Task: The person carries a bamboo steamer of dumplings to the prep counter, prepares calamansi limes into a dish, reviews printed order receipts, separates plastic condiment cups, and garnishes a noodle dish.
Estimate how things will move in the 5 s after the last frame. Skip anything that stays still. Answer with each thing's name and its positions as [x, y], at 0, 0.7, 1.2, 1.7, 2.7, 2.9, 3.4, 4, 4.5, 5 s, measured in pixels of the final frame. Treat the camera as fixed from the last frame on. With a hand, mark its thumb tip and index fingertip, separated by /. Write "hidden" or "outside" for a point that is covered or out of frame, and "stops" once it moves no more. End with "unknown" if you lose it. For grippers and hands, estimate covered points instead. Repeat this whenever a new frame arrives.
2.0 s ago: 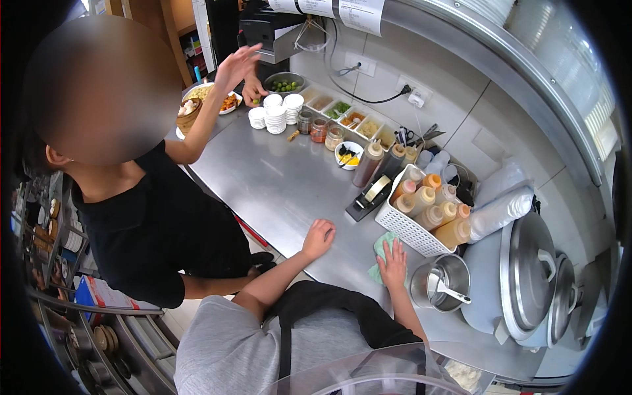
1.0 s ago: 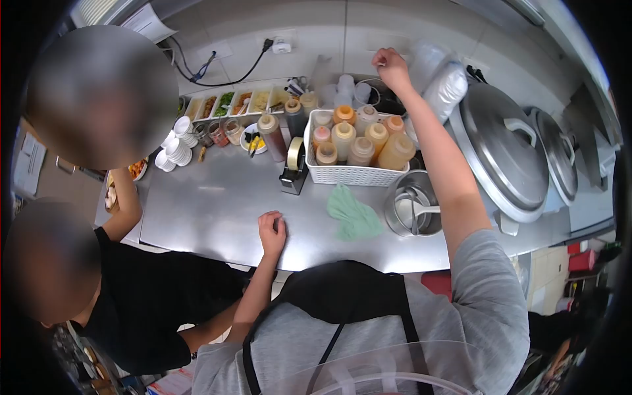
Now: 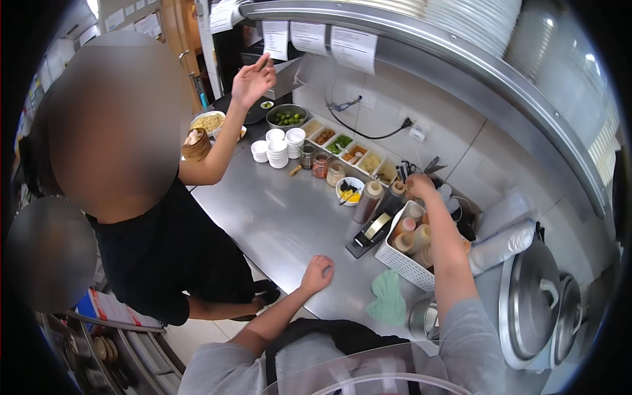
translucent squeeze bottle with yellowish cap: [411, 195] [389, 228] [354, 280] stops
stack of clear plastic condiment cups: hidden hidden hidden hidden [441, 200] [441, 197] [454, 174] [395, 281] [394, 290] [389, 283]
left hand: [331, 269]/[331, 265] [331, 270]/[331, 267] [333, 269]/[334, 267] [333, 269]/[334, 266] [329, 269]/[330, 265] [330, 270]/[331, 266] [326, 261]/[327, 257] [400, 278]/[405, 263] [393, 292]/[400, 276] [385, 280]/[391, 266]
right hand: [409, 199]/[407, 183] [404, 231]/[407, 200] [400, 241]/[401, 227] [442, 193]/[444, 184] [446, 191]/[448, 178] [448, 191]/[448, 178] [469, 178]/[468, 167] [399, 293]/[409, 268] [397, 303]/[408, 282] [397, 307]/[409, 282]

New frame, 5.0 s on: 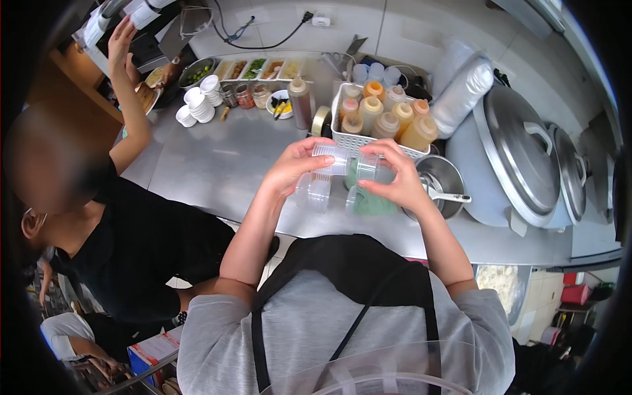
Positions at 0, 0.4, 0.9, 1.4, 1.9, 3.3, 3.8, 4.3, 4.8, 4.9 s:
green cleaning cloth: [372, 200] [372, 200] [372, 200] [372, 200] [372, 200] [372, 200] [372, 200] [371, 206] [393, 151] [391, 122]
stack of clear plastic condiment cups: [341, 164] [337, 169] [337, 162] [346, 123] [382, 71] hidden hidden hidden hidden hidden
white plate of noodles: hidden hidden hidden [535, 300] hidden [457, 258] [464, 247] [281, 146] [286, 140] [302, 144]
left hand: [334, 162]/[337, 146] [335, 170]/[337, 151] [330, 161]/[332, 142] [322, 134]/[325, 118] [265, 160]/[273, 154] [283, 121]/[292, 119] [419, 216]/[424, 204] [246, 139]/[268, 127] [241, 136]/[259, 128] [254, 136]/[274, 131]
right hand: [364, 187]/[362, 153] [341, 186]/[341, 151] [356, 177]/[355, 146] [354, 128]/[357, 98] [376, 64]/[377, 52] [458, 289]/[460, 278] [479, 291]/[484, 272] [374, 193]/[373, 188] [389, 113]/[390, 111] [384, 92]/[384, 90]

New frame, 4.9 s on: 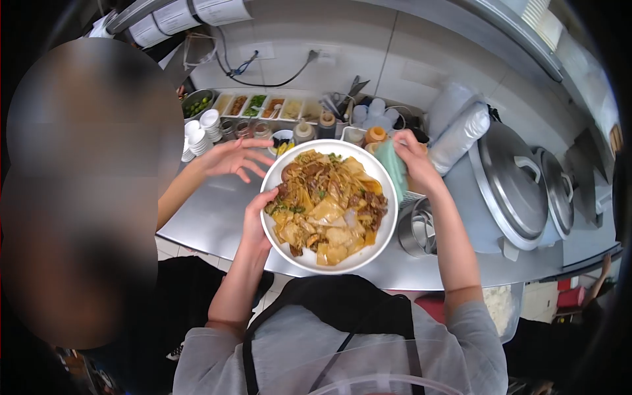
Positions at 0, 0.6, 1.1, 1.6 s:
green cleaning cloth: [392, 166] [411, 159] [362, 164] [423, 180]
white plate of noodles: [329, 206] [355, 206] [410, 245] [358, 205]
left hand: [273, 190]/[291, 184] [302, 182]/[323, 179] [357, 199]/[374, 198] [299, 191]/[312, 179]
right hand: [395, 147]/[395, 144] [401, 156]/[403, 146] [382, 180]/[384, 170] [424, 163]/[431, 155]

